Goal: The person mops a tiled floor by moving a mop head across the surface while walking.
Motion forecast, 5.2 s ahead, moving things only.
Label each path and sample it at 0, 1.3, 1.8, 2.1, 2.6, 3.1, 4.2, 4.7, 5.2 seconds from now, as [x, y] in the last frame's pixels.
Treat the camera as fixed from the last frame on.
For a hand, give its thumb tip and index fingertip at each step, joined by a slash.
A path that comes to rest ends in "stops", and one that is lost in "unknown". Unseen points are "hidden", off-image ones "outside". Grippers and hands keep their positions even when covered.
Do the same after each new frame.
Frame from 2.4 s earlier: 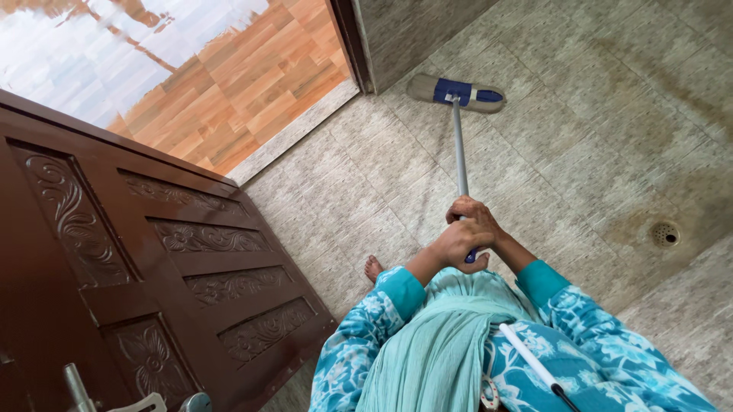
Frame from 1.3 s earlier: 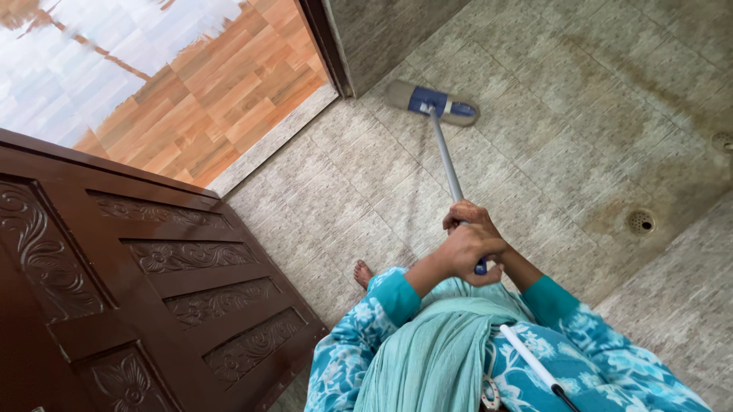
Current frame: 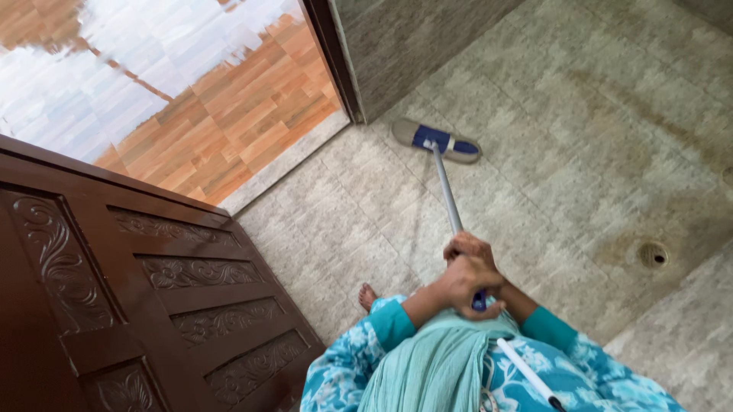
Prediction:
flat mop with blue head and grey pole: [446, 190] [439, 191] [439, 207] [438, 194] [438, 204] [436, 188] [433, 198] [429, 205] [430, 193]
left hand: [501, 305]/[488, 293] [483, 316]/[472, 305] [496, 334]/[481, 321] [486, 317]/[476, 306] [497, 327]/[490, 313] [487, 301]/[476, 290] [482, 320]/[472, 310] [488, 324]/[472, 315] [483, 309]/[472, 302]
right hand: [449, 255]/[450, 253] [440, 263]/[441, 262] [440, 276]/[440, 273] [441, 264]/[442, 261] [445, 267]/[443, 269] [439, 253]/[439, 252] [437, 270]/[436, 265] [434, 274]/[434, 271] [432, 267]/[434, 265]

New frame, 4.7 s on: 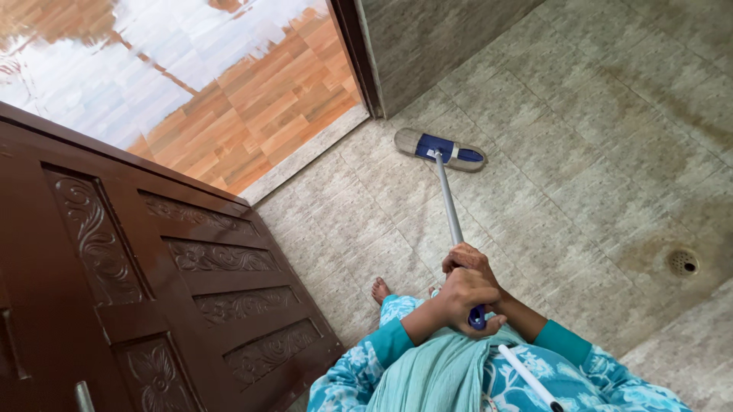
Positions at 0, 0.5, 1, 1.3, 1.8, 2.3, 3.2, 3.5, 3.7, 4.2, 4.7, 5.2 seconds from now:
flat mop with blue head and grey pole: [447, 198] [448, 187] [450, 191] [449, 179] [447, 196] [443, 187] [444, 180] [444, 194] [445, 190] [448, 179] [448, 193] [448, 186]
left hand: [502, 318]/[486, 308] [498, 304]/[487, 296] [516, 314]/[498, 302] [505, 295]/[491, 282] [499, 305]/[482, 299] [484, 281]/[476, 278] [475, 281]/[468, 278] [485, 296]/[477, 290] [489, 302]/[479, 297] [488, 281]/[480, 276] [479, 322]/[478, 292] [479, 297]/[475, 282]
right hand: [449, 267]/[449, 265] [447, 261]/[449, 260] [450, 254]/[465, 259] [448, 248]/[457, 247] [440, 259]/[451, 261] [436, 247]/[446, 247] [434, 248]/[444, 247] [435, 258]/[445, 257] [436, 258]/[448, 258] [442, 246]/[450, 246] [438, 255]/[448, 256] [437, 248]/[445, 247]

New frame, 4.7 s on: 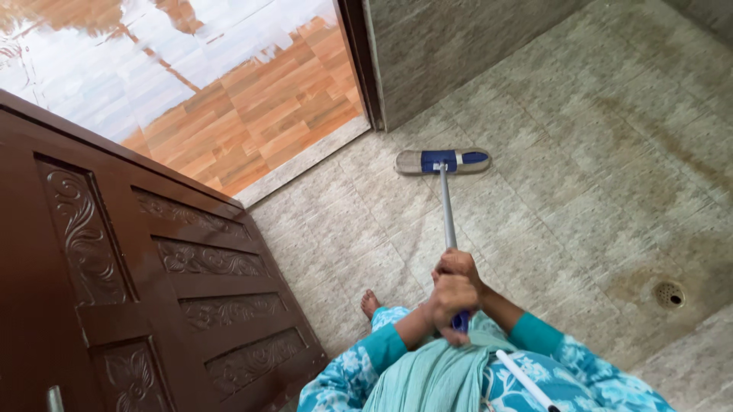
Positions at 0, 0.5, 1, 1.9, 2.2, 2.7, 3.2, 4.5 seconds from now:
flat mop with blue head and grey pole: [447, 207] [448, 201] [450, 196] [446, 210] [445, 199] [440, 222] [440, 204] [444, 216]
left hand: [470, 340]/[471, 309] [472, 315]/[468, 298] [475, 323]/[473, 300] [482, 345]/[473, 317] [467, 303]/[462, 284] [473, 364]/[464, 338] [453, 319]/[447, 302] [483, 343]/[470, 325]
right hand: [433, 268]/[443, 270] [433, 261]/[440, 261] [435, 260]/[445, 262] [435, 267]/[444, 269] [430, 250]/[438, 251] [425, 284]/[436, 289] [418, 266]/[424, 264] [433, 277]/[442, 277]

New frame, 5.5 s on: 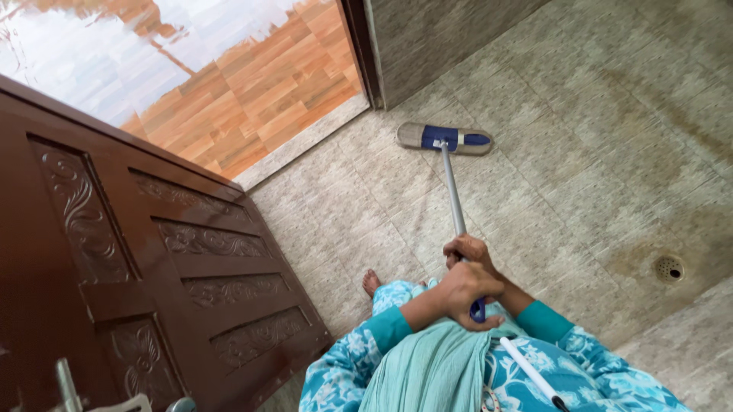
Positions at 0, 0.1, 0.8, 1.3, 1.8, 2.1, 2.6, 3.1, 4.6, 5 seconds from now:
flat mop with blue head and grey pole: [452, 190] [453, 189] [449, 187] [449, 168] [450, 185] [449, 170] [445, 184] [446, 171] [444, 185] [446, 170]
left hand: [500, 321]/[485, 302] [501, 321]/[486, 302] [495, 313]/[482, 296] [477, 282]/[469, 272] [489, 310]/[479, 297] [474, 286]/[470, 274] [475, 299]/[462, 288] [466, 280]/[460, 272] [476, 304]/[466, 294] [473, 272]/[466, 261]
right hand: [448, 252]/[447, 251] [450, 249]/[449, 248] [447, 252]/[446, 247] [440, 240]/[440, 236] [443, 258]/[445, 255] [438, 243]/[437, 237] [433, 247]/[434, 245] [432, 236]/[431, 234] [428, 256]/[434, 251] [434, 232]/[432, 226]

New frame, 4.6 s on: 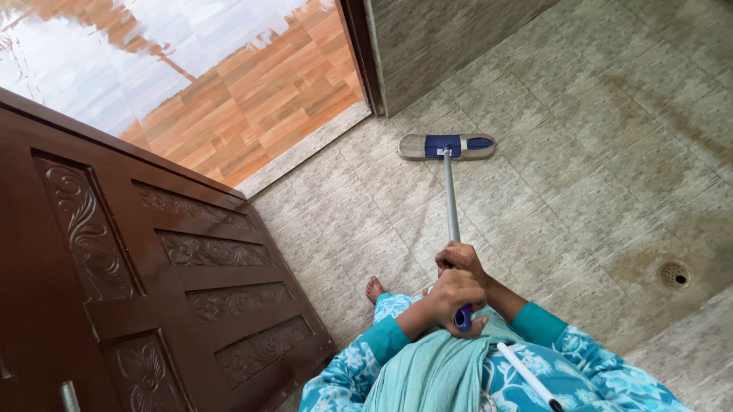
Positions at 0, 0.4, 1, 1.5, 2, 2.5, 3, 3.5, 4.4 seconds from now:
flat mop with blue head and grey pole: [450, 197] [452, 181] [445, 175] [438, 182] [452, 154] [443, 182] [447, 162] [460, 162] [518, 133]
left hand: [485, 318]/[474, 308] [481, 285]/[474, 275] [450, 299]/[447, 287] [402, 315]/[413, 292] [423, 250]/[425, 244] [394, 297]/[397, 294] [398, 240]/[401, 242] [409, 266]/[408, 260] [507, 248]/[507, 233]
right hand: [434, 268]/[440, 262] [440, 244]/[438, 237] [427, 253]/[423, 247] [409, 250]/[408, 243] [422, 215]/[423, 212] [408, 241]/[408, 241] [407, 215]/[408, 212] [416, 228]/[417, 227] [481, 206]/[492, 205]

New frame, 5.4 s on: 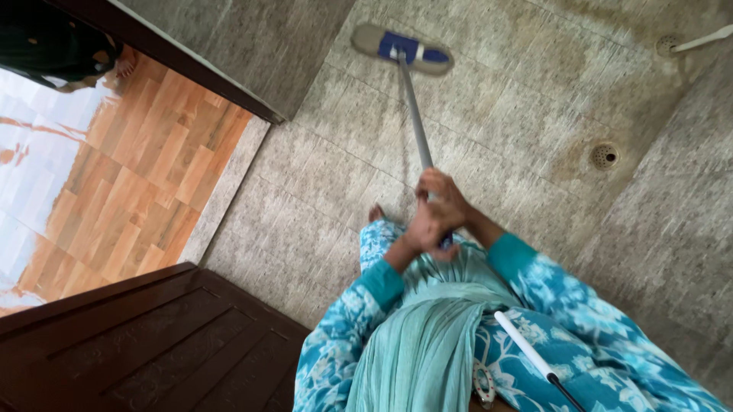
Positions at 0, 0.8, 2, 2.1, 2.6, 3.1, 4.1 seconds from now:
flat mop with blue head and grey pole: [415, 116] [390, 66] outside outside outside outside outside
left hand: [458, 247]/[459, 225] [415, 188]/[412, 181] [390, 94]/[386, 84] [390, 96]/[384, 88] [412, 86]/[403, 77] [442, 68]/[438, 56] [446, 20]/[448, 14]
right hand: [420, 202]/[422, 194] [392, 155]/[392, 150] [381, 84]/[383, 81] [379, 86]/[381, 82] [390, 73]/[392, 72] [409, 52]/[410, 46] [428, 8]/[419, 14]

